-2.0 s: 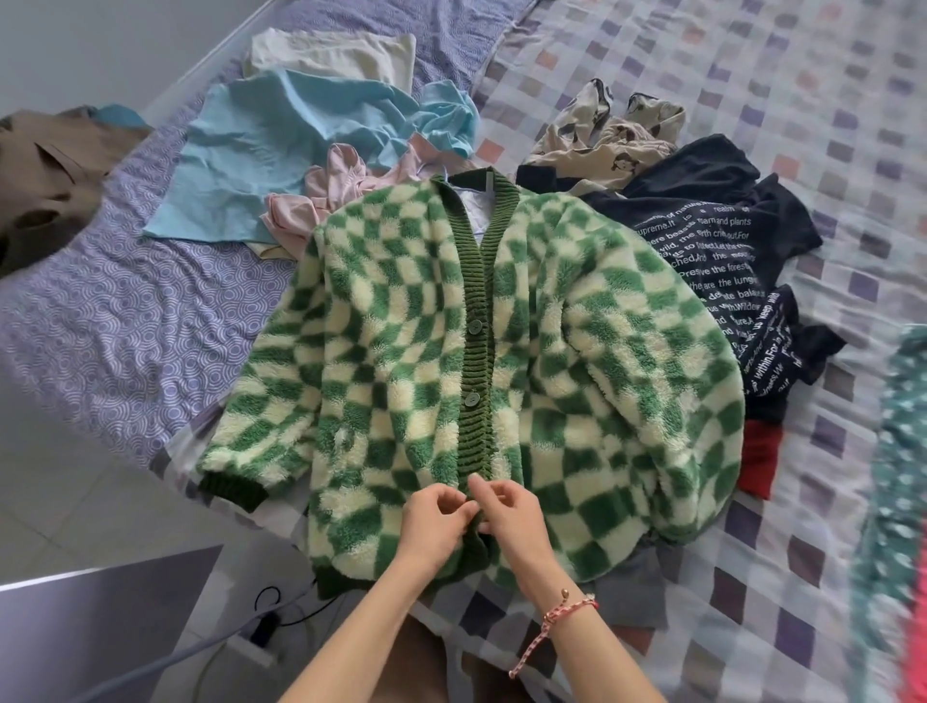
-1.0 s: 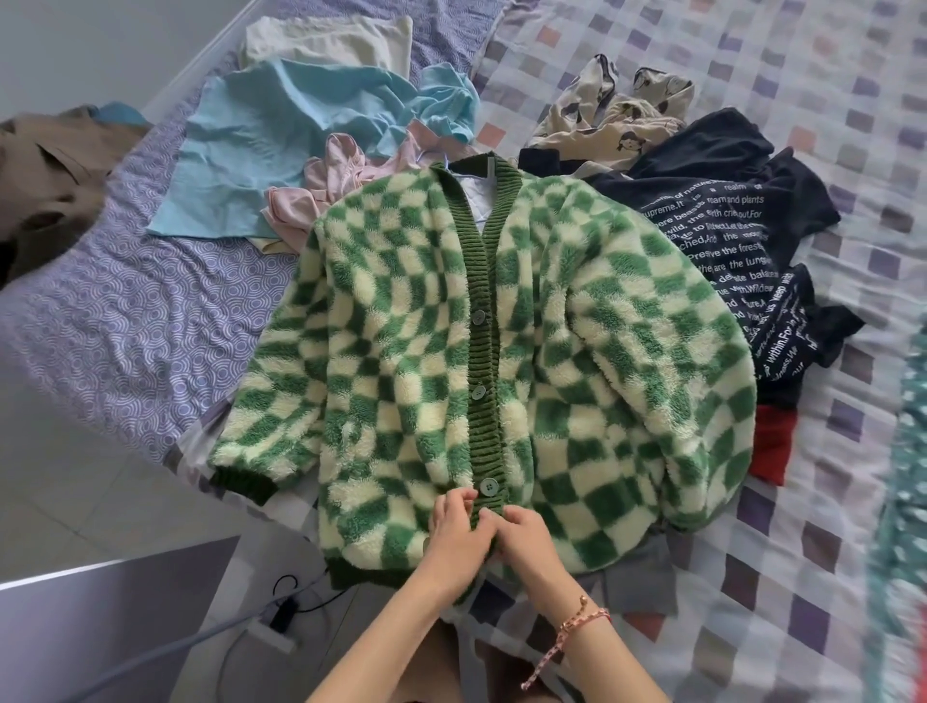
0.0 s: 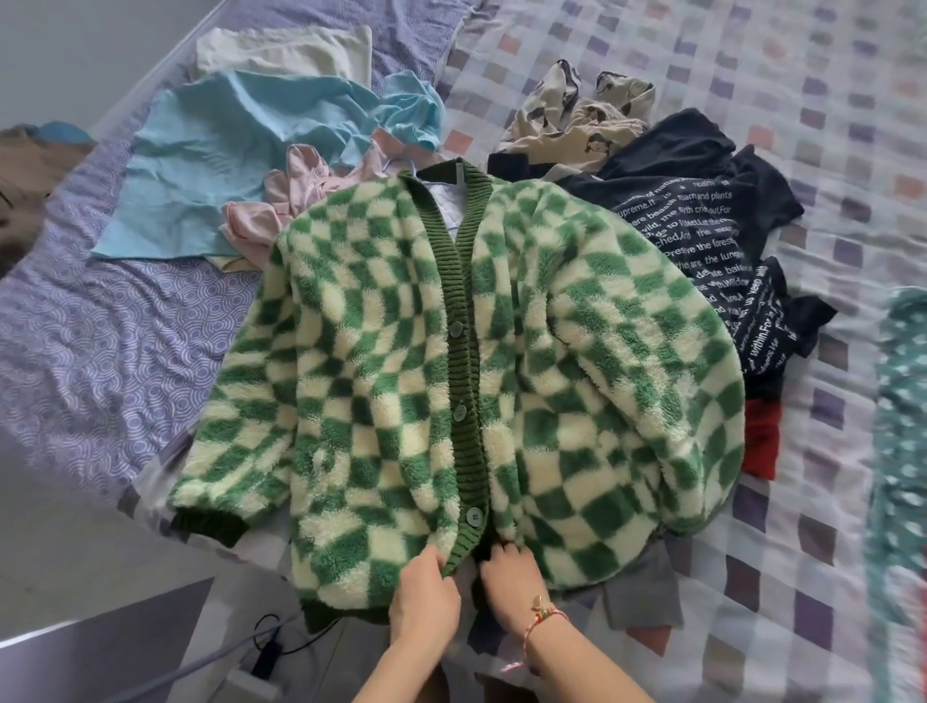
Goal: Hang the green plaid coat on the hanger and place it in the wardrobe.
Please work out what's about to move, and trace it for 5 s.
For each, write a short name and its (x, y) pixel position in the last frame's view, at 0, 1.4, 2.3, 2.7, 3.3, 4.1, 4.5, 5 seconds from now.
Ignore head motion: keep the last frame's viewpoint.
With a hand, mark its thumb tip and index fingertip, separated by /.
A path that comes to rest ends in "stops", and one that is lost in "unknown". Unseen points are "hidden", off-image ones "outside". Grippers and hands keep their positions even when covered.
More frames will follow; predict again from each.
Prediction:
left hand: (441, 568)/(446, 563) (555, 531)/(525, 516) (558, 522)/(516, 549) (458, 565)/(480, 528) (479, 583)/(458, 585) (462, 572)/(481, 600) (468, 584)/(490, 591) (479, 588)/(485, 591)
right hand: (488, 568)/(488, 560) (552, 502)/(535, 502) (566, 497)/(574, 508) (544, 529)/(560, 550) (503, 599)/(493, 606) (486, 578)/(491, 585) (485, 571)/(488, 585) (483, 562)/(500, 587)

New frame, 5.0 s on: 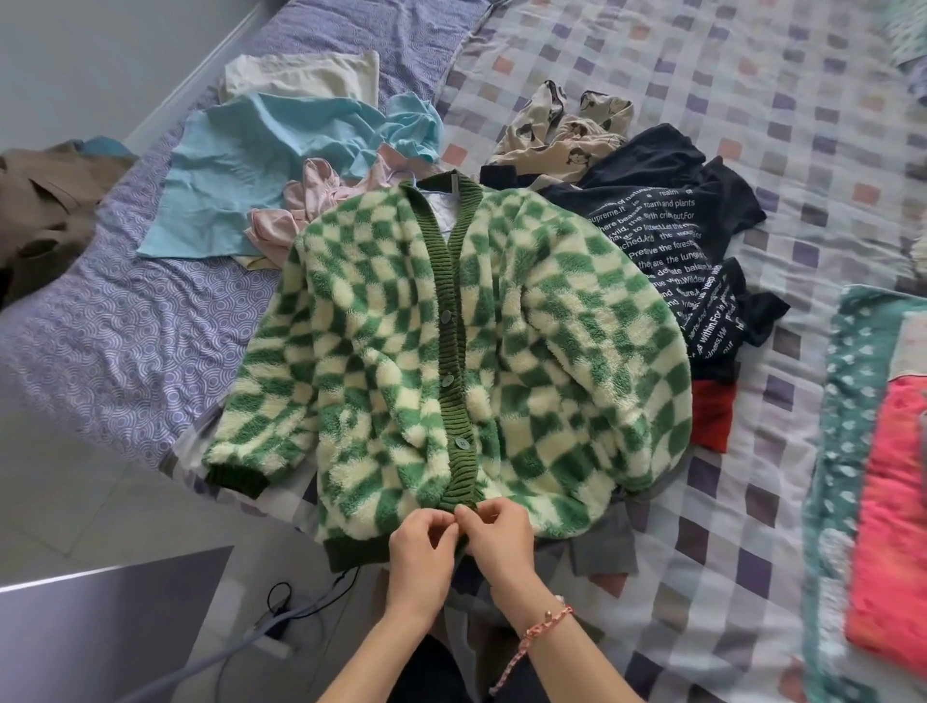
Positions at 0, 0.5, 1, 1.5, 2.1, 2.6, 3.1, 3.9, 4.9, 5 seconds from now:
green checkered fleece coat: (453, 359) (451, 358) (450, 361) (452, 365) (452, 365) (461, 315) (451, 279) (285, 224) hidden hidden
blue clothes hanger: (419, 188) (419, 188) (419, 188) (419, 188) (419, 188) (415, 184) (412, 116) outside hidden hidden
left hand: (454, 519)/(458, 519) (439, 505)/(443, 509) (434, 520)/(427, 536) (431, 497)/(435, 502) (375, 212)/(386, 209) (406, 168)/(393, 194) (370, 120)/(391, 113) outside unknown
right hand: (458, 500)/(471, 518) (461, 508)/(468, 515) (465, 522)/(469, 518) (490, 475)/(485, 476) (469, 226)/(459, 225) (433, 195)/(434, 192) (428, 120)/(431, 126) outside unknown

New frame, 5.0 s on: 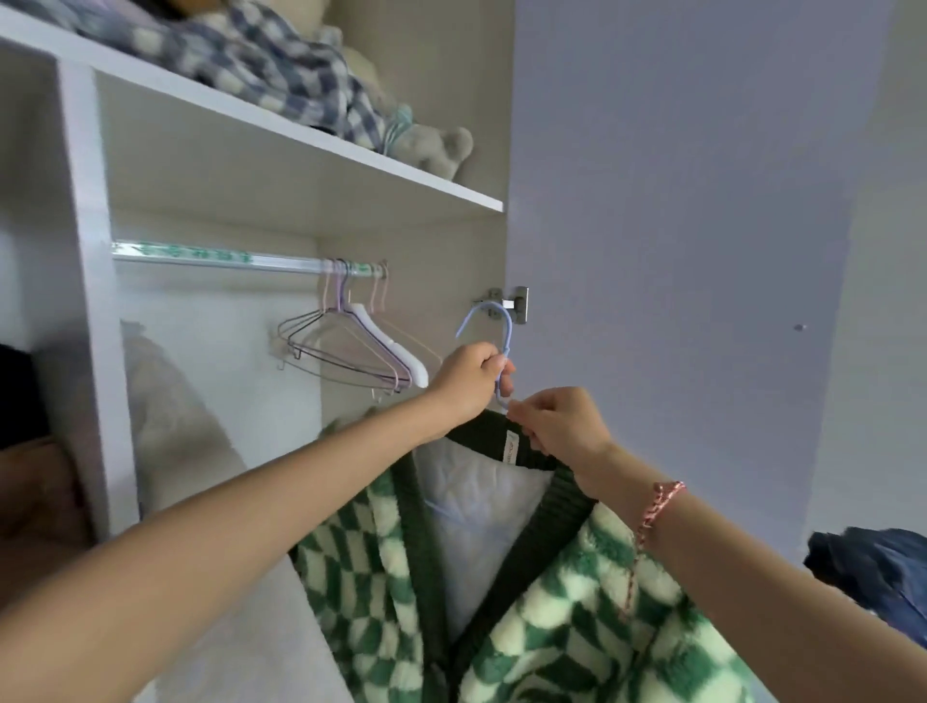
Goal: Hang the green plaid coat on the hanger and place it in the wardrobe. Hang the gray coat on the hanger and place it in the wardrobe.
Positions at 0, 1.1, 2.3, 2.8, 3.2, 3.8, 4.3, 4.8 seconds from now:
green checkered fleece coat: (485, 609) (264, 426) (270, 486) (270, 486) (270, 486) hidden hidden hidden
blue clothes hanger: (503, 394) (187, 237) (140, 306) (140, 306) hidden hidden hidden hidden
pink wire hanger: (327, 336) (327, 336) (304, 329) (321, 368) (544, 514) hidden hidden hidden
left hand: (489, 347)/(503, 370) (209, 259)/(192, 231) (257, 346)/(260, 341) (317, 317)/(297, 296) (522, 467)/(509, 466) outside unknown
right hand: (499, 404)/(499, 419) (221, 305)/(220, 311) (343, 332)/(348, 333) (383, 355)/(394, 370) (630, 490)/(645, 511) unknown

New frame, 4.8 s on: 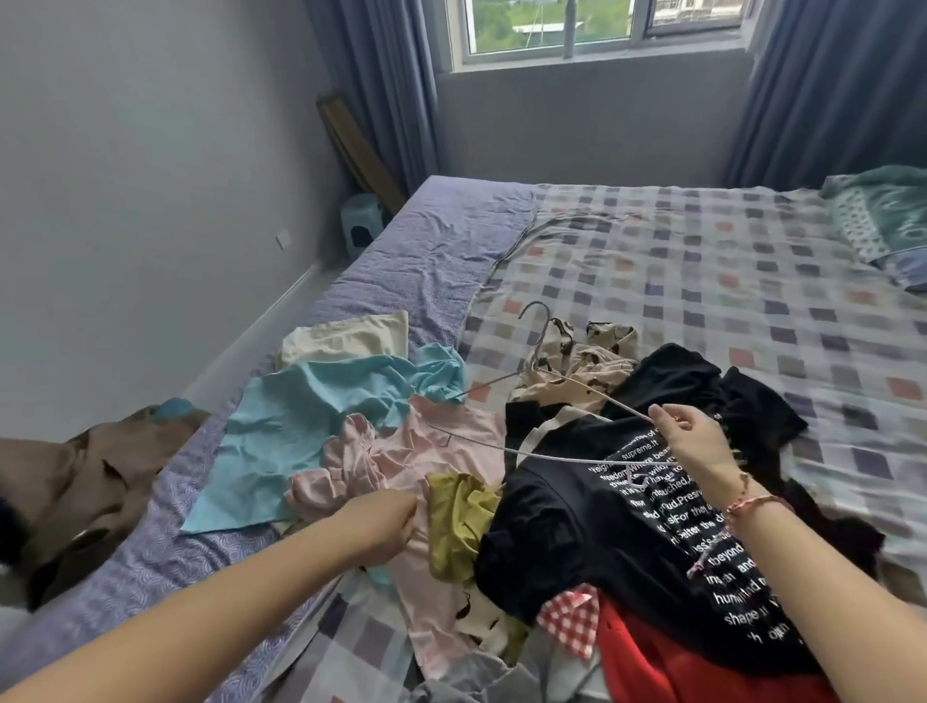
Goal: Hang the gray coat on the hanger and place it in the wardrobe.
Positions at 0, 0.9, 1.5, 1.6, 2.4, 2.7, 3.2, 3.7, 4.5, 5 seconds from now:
pink wire hanger: (547, 413) (500, 443) (500, 443) (500, 443) (500, 443) (500, 443) (500, 443) (514, 456) (537, 479) (528, 486)
gray zip-up coat: hidden outside outside outside outside outside outside outside (501, 552) (483, 537)
left hand: (408, 511)/(405, 517) (881, 685)/(866, 693) outside outside outside outside outside (404, 531)/(400, 523) (406, 490)/(409, 492) (396, 518)/(377, 512)
right hand: (649, 412)/(658, 420) outside outside outside outside unknown

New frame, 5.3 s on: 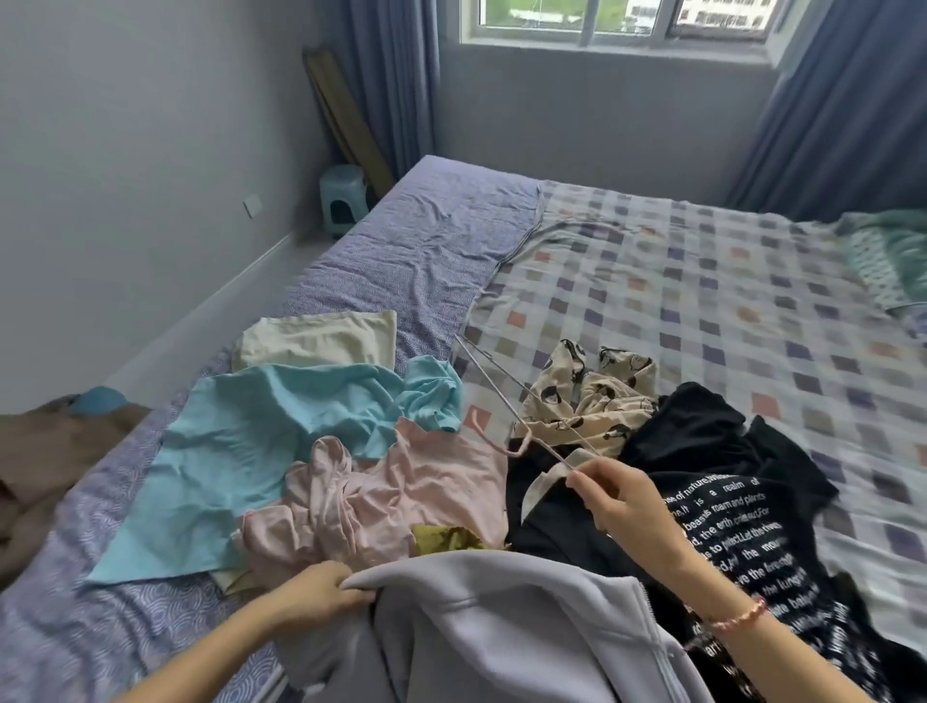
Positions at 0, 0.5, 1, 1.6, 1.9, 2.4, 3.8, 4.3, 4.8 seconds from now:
pink wire hanger: (529, 435) (662, 582) outside outside outside outside outside outside (429, 649)
gray zip-up coat: (492, 635) outside outside hidden hidden hidden hidden outside outside
left hand: (379, 595)/(341, 599) (377, 649)/(343, 688) outside outside outside unknown
right hand: (567, 475)/(567, 490) (648, 544)/(640, 560) outside outside outside unknown

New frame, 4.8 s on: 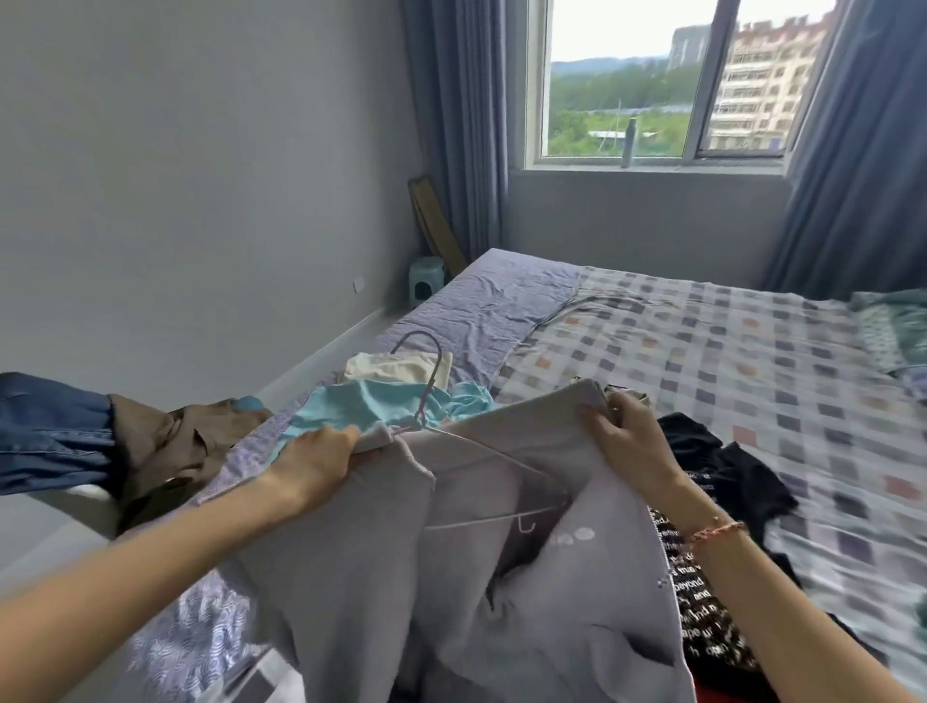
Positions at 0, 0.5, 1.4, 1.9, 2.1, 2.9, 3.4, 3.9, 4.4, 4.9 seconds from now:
pink wire hanger: (442, 475) (496, 398) (579, 319) (559, 476) stops
gray zip-up coat: (463, 565) (489, 500) (512, 364) (538, 552) (538, 552) (534, 631) (530, 622) stops
left hand: (352, 443)/(346, 441) (426, 363)/(417, 334) (431, 254)/(405, 250) (506, 547)/(503, 546) (492, 693)/(494, 687) outside outside outside outside outside
right hand: (579, 414)/(593, 427) (594, 412)/(614, 379) (615, 253)/(645, 310) (602, 549)/(594, 541) (575, 687)/(578, 683) outside outside outside outside outside

